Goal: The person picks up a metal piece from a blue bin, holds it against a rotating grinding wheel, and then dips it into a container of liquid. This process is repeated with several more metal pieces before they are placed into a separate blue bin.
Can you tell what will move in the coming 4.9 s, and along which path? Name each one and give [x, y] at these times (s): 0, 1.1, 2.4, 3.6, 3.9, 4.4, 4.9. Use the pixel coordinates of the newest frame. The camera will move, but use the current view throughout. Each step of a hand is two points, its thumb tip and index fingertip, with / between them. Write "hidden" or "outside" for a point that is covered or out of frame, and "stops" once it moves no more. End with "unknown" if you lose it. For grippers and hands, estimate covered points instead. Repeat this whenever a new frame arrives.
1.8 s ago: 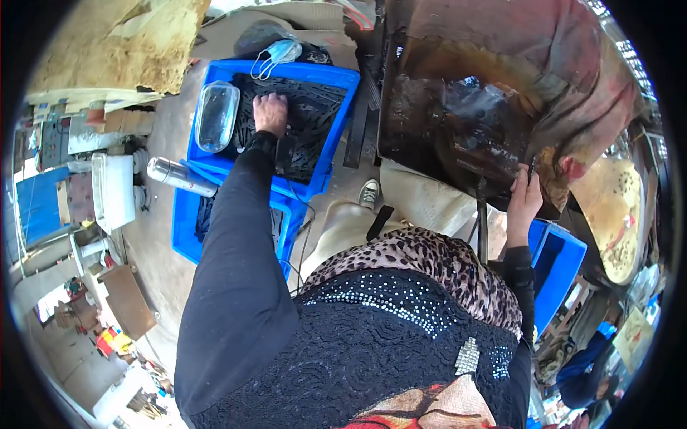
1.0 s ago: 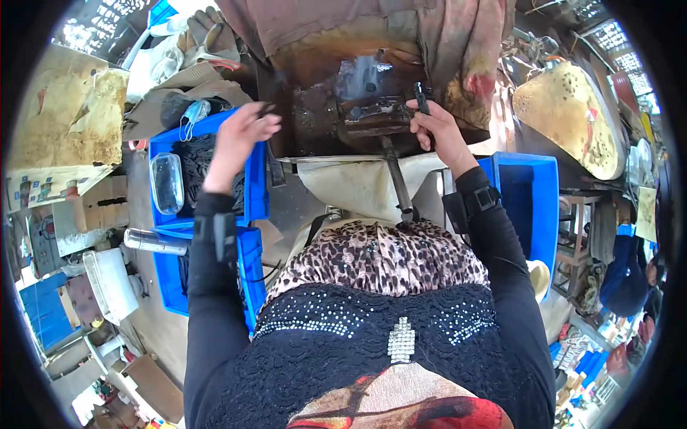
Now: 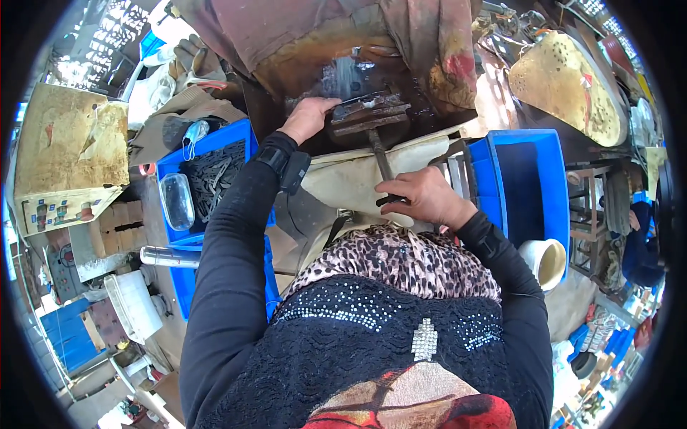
hinged metal clamp plate with lever handle: [370, 122] [363, 112] [367, 68] stops
dark flat metal strips: [392, 199] [395, 185] [419, 24] [427, 84] [422, 91] [406, 94] [400, 96]
ground shiny metal strip: hidden hidden [212, 243] [246, 247] hidden hidden hidden
left hand: [325, 111]/[339, 102] [298, 112]/[307, 97] [210, 245]/[205, 236] [251, 253]/[245, 248] [244, 252]/[239, 250] [246, 289]/[247, 290] [243, 282]/[244, 278]
right hand: [389, 211]/[385, 192] [396, 169]/[388, 164] [421, 32]/[423, 24] [428, 90]/[430, 85] [425, 96]/[426, 91] [410, 97]/[411, 94] [405, 101]/[406, 98]

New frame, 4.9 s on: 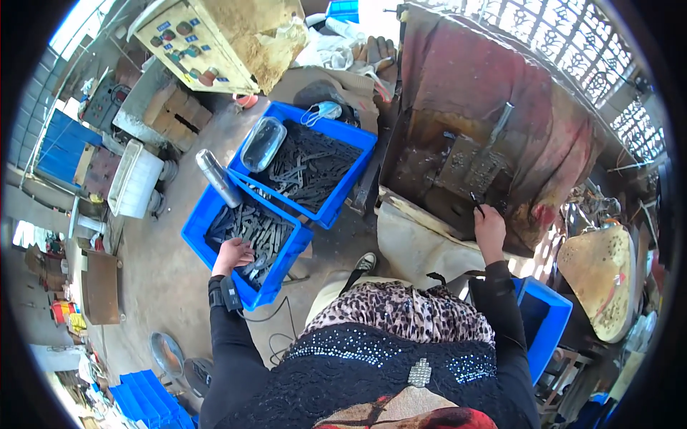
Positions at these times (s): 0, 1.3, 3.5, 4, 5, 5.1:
dark flat metal strips: [477, 204] [468, 205] [468, 206] [478, 201] [490, 95] [490, 95]
left hand: [246, 246]/[249, 244] [411, 187]/[420, 184] [409, 186]/[415, 185] [408, 187]/[414, 186] [414, 192]/[417, 192] [414, 192]/[417, 192]
right hand: [478, 210]/[480, 208] [468, 212]/[473, 215] [466, 211]/[471, 214] [476, 202]/[480, 204] [494, 105]/[503, 110] [493, 105]/[502, 109]

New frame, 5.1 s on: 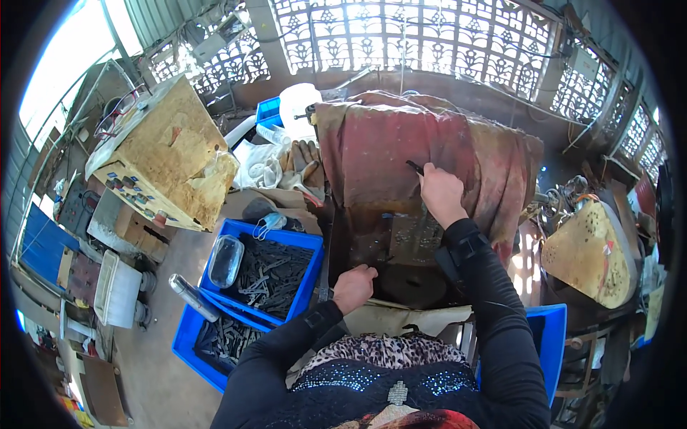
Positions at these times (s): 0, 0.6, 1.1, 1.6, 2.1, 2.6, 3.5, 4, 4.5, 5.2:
hinged metal clamp plate with lever handle: [419, 236] [417, 236] [417, 236] [418, 237] [417, 238] [418, 237] [419, 278] stops
dark flat metal strips: [415, 167] [414, 170] [413, 169] [415, 166] [415, 164] [418, 163] [410, 335] [427, 322] [446, 254] [435, 325]
dark flat metal strip: [381, 266] [380, 265] [380, 262] [379, 263] [381, 261] [382, 260] [387, 248] [407, 259] [431, 271] [403, 246]
left hand: [370, 279]/[374, 277] [371, 278]/[375, 277] [370, 278]/[374, 277] [370, 277]/[374, 275] [370, 276]/[373, 275] [370, 275]/[373, 274] [380, 258]/[384, 254] [380, 268]/[377, 268] [422, 276]/[415, 276] [384, 249]/[398, 242]
right hand: [421, 176]/[430, 176] [421, 174]/[429, 176] [420, 175]/[429, 175] [426, 172]/[430, 176] [428, 173]/[430, 174] [428, 171]/[431, 172] [414, 338]/[418, 331] [415, 331]/[418, 322] [444, 248]/[438, 250] [426, 330]/[430, 320]

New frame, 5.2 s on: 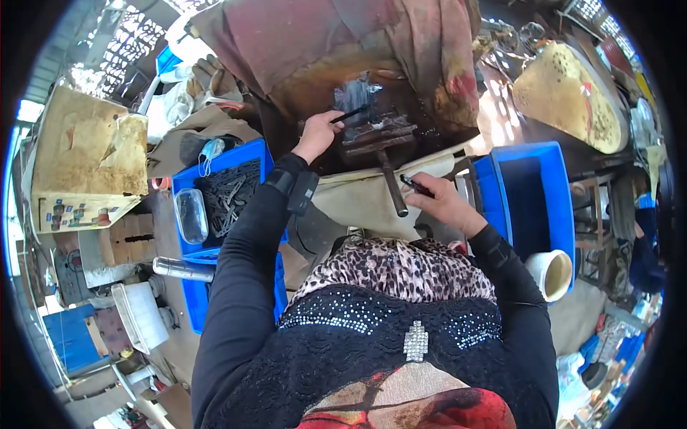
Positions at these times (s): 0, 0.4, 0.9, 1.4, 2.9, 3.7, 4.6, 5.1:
hinged metal clamp plate with lever handle: [379, 142] [380, 144] [379, 144] [366, 131] [306, 120] stops
dark flat metal strips: [416, 187] [402, 216] [402, 217] [407, 180] [437, 100] [435, 125] [449, 139] [455, 140]
dark flat metal strip: [351, 114] [365, 121] [365, 123] hidden hidden hidden hidden hidden
left hand: [331, 125]/[343, 112] [335, 134]/[354, 123] [336, 135]/[354, 125] [266, 135]/[274, 123] [242, 214]/[235, 208] [250, 187]/[230, 177] [239, 180]/[220, 172] [283, 215]/[262, 200]
right hand: [408, 195]/[409, 181] [399, 227]/[392, 206] [400, 224]/[392, 211] [401, 185]/[393, 170] [438, 111]/[436, 103] [430, 130]/[432, 125] [442, 141]/[446, 140] [449, 142]/[453, 141]

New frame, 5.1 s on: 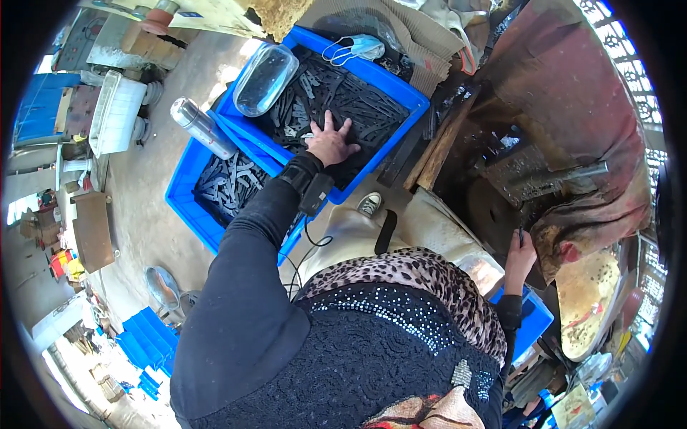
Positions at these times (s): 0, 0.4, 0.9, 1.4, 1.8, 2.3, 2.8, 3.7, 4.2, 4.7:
dark flat metal strips: [521, 235] [523, 235] [526, 235] [526, 233] [527, 233] [529, 230] [526, 221] [522, 217] [520, 215] [526, 198]
dark flat metal strip: hidden hidden hidden [320, 134] [323, 115] [330, 104] [315, 128] [331, 121] [297, 115] hidden
left hand: [357, 150]/[348, 120] [346, 144]/[338, 127] [348, 123]/[321, 106] [313, 124]/[311, 121] [315, 122]/[316, 115] [326, 111]/[328, 105] [307, 117]/[310, 114] [323, 124]/[321, 123] [295, 109]/[294, 104] [304, 116]/[304, 111]
right hand: [518, 232]/[518, 232] [520, 232]/[520, 233] [521, 232]/[523, 231] [523, 231]/[524, 229] [524, 230]/[524, 230] [525, 228]/[526, 229] [522, 220]/[524, 219] [519, 215]/[521, 213] [517, 214]/[520, 211] [522, 202]/[524, 202]

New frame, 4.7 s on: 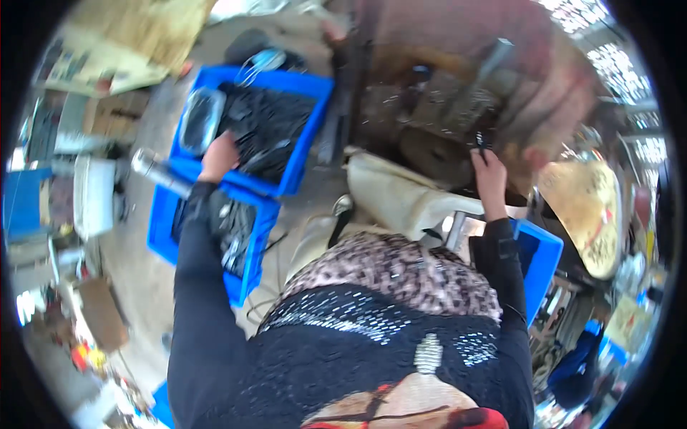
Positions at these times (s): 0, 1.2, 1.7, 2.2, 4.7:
hinged metal clamp plate with lever handle: [456, 107] [472, 108] [472, 115] [468, 116] [463, 108]
dark flat metal strips: [481, 146] [489, 40] [491, 40] [495, 34] hidden
left hand: [238, 145]/[238, 140] [383, 131]/[398, 126] [380, 132]/[394, 128] [376, 127]/[389, 124] [382, 115]/[392, 107]
right hand: [477, 151]/[481, 152] [486, 45]/[490, 45] [484, 44]/[489, 46] [487, 39]/[491, 43] [495, 36]/[501, 41]

